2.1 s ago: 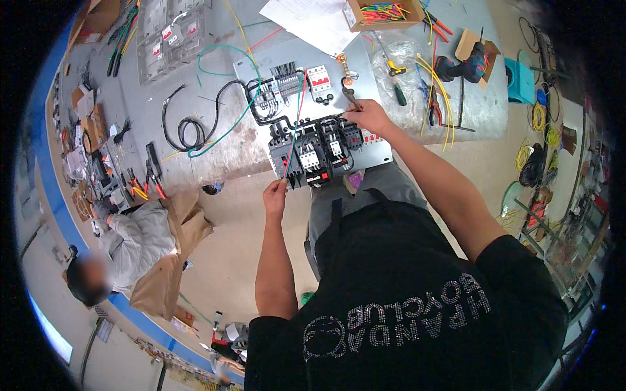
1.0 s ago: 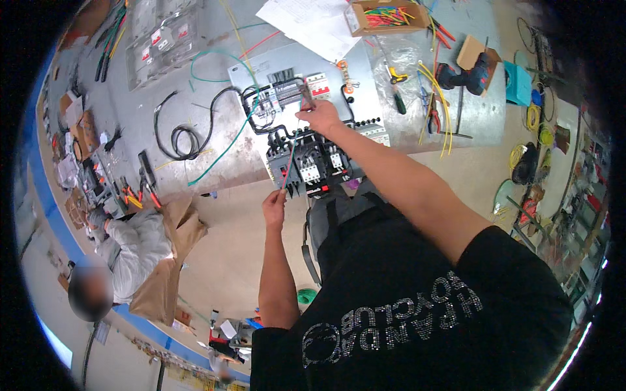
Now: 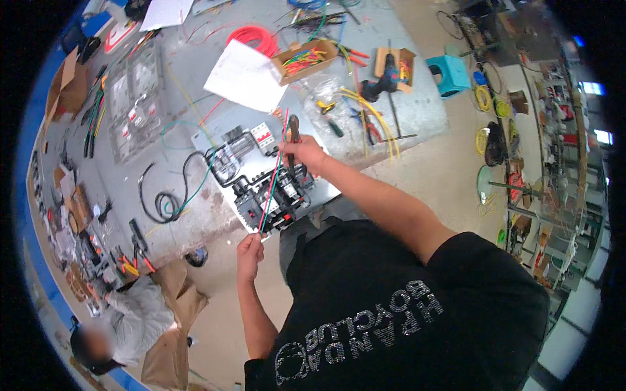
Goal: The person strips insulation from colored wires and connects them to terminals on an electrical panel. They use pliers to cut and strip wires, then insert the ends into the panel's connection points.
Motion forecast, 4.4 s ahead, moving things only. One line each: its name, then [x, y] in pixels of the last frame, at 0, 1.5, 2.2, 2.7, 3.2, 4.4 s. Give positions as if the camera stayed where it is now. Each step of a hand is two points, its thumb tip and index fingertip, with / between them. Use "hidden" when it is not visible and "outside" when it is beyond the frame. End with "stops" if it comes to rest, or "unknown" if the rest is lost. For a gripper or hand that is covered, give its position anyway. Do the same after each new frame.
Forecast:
dark brown pliers: [293, 132] [361, 124] [355, 132] [241, 116] [211, 116] [332, 161]
straight red wire: [275, 171] [290, 181] [236, 188] [170, 174] [157, 190] [287, 157]
straight green wire: [276, 174] [292, 186] [239, 189] [175, 181] [162, 196] [290, 162]
straight yellow wire: [187, 96] [187, 96] [187, 96] [187, 96] [181, 96] [317, 154]
left hand: [258, 235]/[265, 239] [304, 249]/[312, 255] [268, 239]/[278, 239] [204, 238]/[215, 237] [190, 260]/[201, 261] [304, 213]/[317, 213]
right hand: [281, 145]/[284, 147] [362, 140]/[365, 130] [350, 142]/[354, 144] [243, 129]/[249, 127] [212, 123]/[219, 120] [321, 185]/[325, 182]

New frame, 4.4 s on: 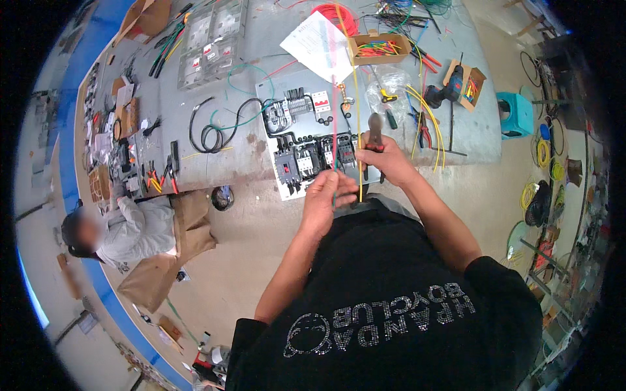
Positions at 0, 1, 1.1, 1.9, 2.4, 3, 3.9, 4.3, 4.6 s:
dark brown pliers: [375, 135] [350, 112] [351, 111] [369, 130] [352, 148] [356, 150] [363, 123] [377, 87] [359, 116]
straight red wire: [335, 117] [315, 158] [316, 157] [322, 148] [325, 133] [338, 142] [343, 154] [349, 144] [330, 183]
straight green wire: [335, 122] [316, 159] [317, 158] [324, 148] [327, 133] [340, 142] [345, 154] [351, 147] [332, 183]
straight yellow wire: [357, 108] [333, 98] [335, 96] [357, 99] [336, 129] [342, 133] [352, 129] [359, 129] [341, 164]
left hand: [331, 173]/[344, 179] [295, 197]/[301, 202] [296, 196]/[301, 201] [302, 191]/[307, 197] [318, 177]/[326, 182] [335, 175]/[346, 177] [337, 199]/[345, 201] [333, 212]/[340, 212] [324, 197]/[334, 203]
right hand: [357, 153]/[362, 153] [335, 116]/[335, 119] [336, 115]/[336, 119] [355, 134]/[360, 136] [338, 159]/[342, 158] [339, 165]/[344, 162] [344, 137]/[347, 135] [357, 98]/[360, 100] [341, 131]/[344, 132]

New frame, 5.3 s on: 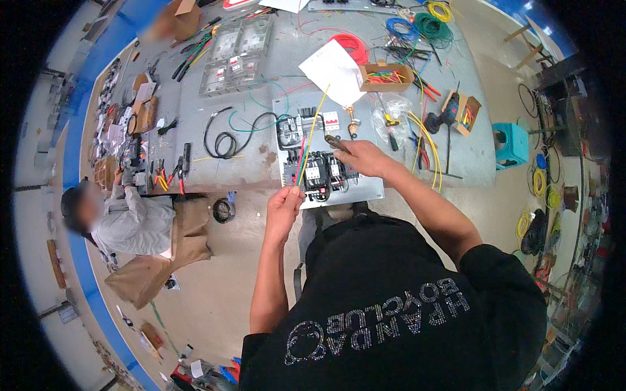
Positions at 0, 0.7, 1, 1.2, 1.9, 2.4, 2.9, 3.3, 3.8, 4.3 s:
dark brown pliers: [338, 145] [283, 117] [278, 113] [274, 110] [272, 97] [272, 97] [279, 98] [289, 92] [301, 99] [299, 103]
straight red wire: [299, 171] [258, 145] [250, 140] [246, 136] [245, 121] [244, 123] [248, 122] [260, 119] [269, 124] [272, 127]
straight green wire: [302, 172] [259, 146] [251, 140] [247, 137] [246, 121] [246, 123] [250, 122] [262, 119] [271, 124] [273, 127]
straight yellow wire: [306, 156] [264, 131] [257, 127] [252, 125] [252, 110] [252, 111] [257, 111] [269, 104] [277, 114] [279, 117]
left hand: [298, 188]/[304, 197] [253, 159]/[258, 169] [245, 152]/[249, 162] [241, 149]/[245, 159] [238, 134]/[242, 144] [239, 135]/[243, 145] [243, 135]/[247, 145] [255, 133]/[259, 143] [264, 135]/[269, 146] [268, 138]/[272, 149]
right hand: [337, 155]/[341, 153] [287, 128]/[284, 113] [278, 121]/[278, 108] [273, 118]/[277, 108] [268, 101]/[279, 100] [268, 102]/[277, 99] [278, 108]/[286, 101] [284, 96]/[294, 96] [308, 104]/[304, 100] [304, 108]/[306, 107]

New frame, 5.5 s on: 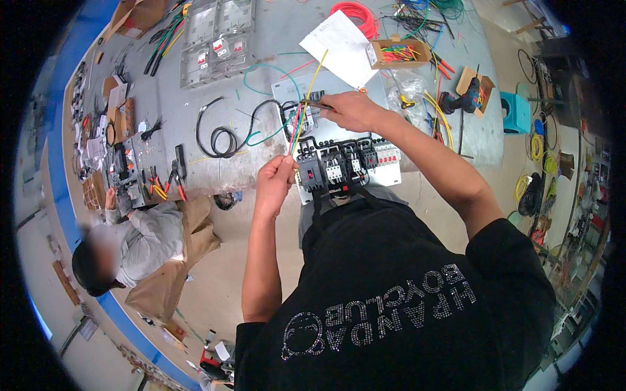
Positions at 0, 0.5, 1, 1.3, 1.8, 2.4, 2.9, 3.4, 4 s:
dark brown pliers: [319, 105] [316, 106] [316, 107] [314, 108] [314, 107] [300, 60] [319, 82] [312, 112] [371, 85]
straight red wire: [291, 142] [289, 143] [288, 142] [288, 142] [288, 140] [272, 98] [273, 128] [297, 140] [222, 146]
straight green wire: [293, 142] [291, 143] [290, 142] [290, 142] [290, 140] [275, 97] [276, 128] [300, 141] [328, 140]
straight yellow wire: [298, 127] [296, 128] [295, 127] [295, 128] [295, 126] [279, 87] [279, 130] [302, 140] [234, 148]
left hand: [290, 158]/[297, 168] [287, 158]/[295, 169] [286, 158]/[294, 169] [287, 157]/[294, 168] [286, 155]/[293, 166] [272, 115]/[280, 127] [276, 131]/[286, 140] [295, 155]/[307, 157] [248, 155]/[241, 150]
right hand: [323, 114]/[329, 109] [321, 115]/[326, 110] [319, 115]/[324, 110] [319, 117]/[323, 112] [317, 115]/[321, 110] [301, 72]/[312, 67] [299, 98]/[306, 100] [297, 130]/[307, 136] [356, 82]/[353, 90]

